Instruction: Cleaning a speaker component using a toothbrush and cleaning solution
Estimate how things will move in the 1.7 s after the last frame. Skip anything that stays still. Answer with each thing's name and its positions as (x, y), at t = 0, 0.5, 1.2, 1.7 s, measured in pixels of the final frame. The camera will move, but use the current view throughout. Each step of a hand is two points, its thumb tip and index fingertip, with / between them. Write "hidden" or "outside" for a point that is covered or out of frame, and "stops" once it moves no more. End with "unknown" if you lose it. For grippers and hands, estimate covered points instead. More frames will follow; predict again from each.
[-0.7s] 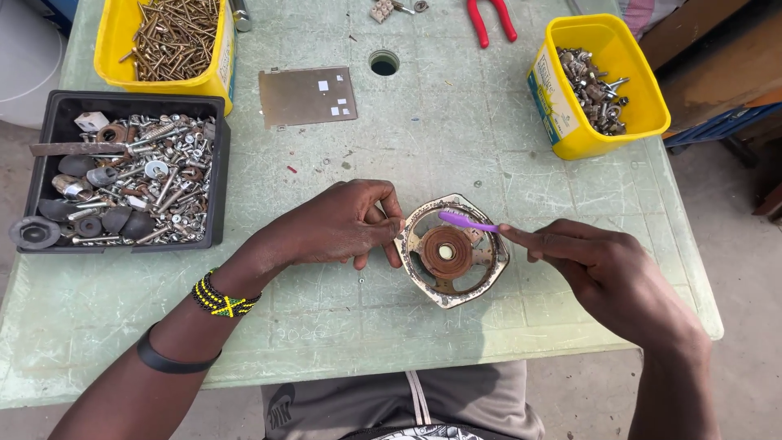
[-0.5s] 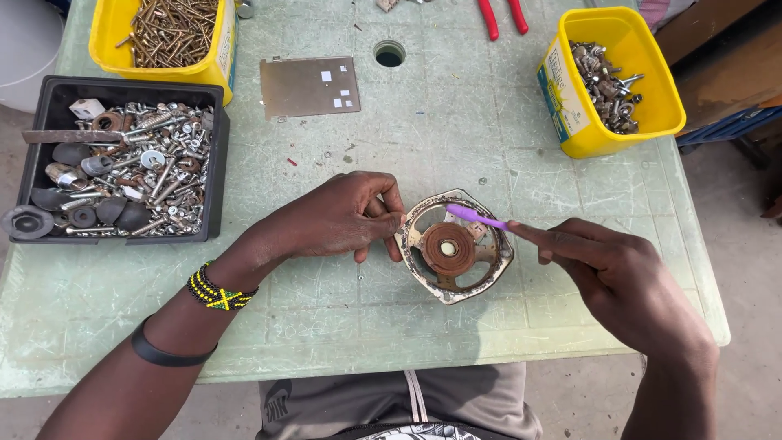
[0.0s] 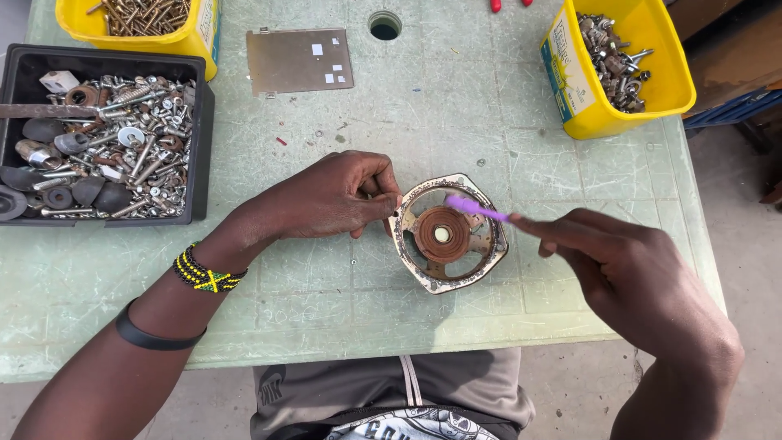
purple toothbrush: (494, 214) (519, 253) (504, 211) (490, 142)
metal speaker frame: (447, 235) (446, 234) (446, 235) (424, 132)
left hand: (400, 201)/(390, 211) (393, 204)/(385, 211) (408, 202)/(395, 210) (389, 96)/(383, 97)
right hand: (579, 248)/(517, 221) (626, 315)/(541, 259) (531, 251)/(511, 242) (493, 160)/(479, 127)

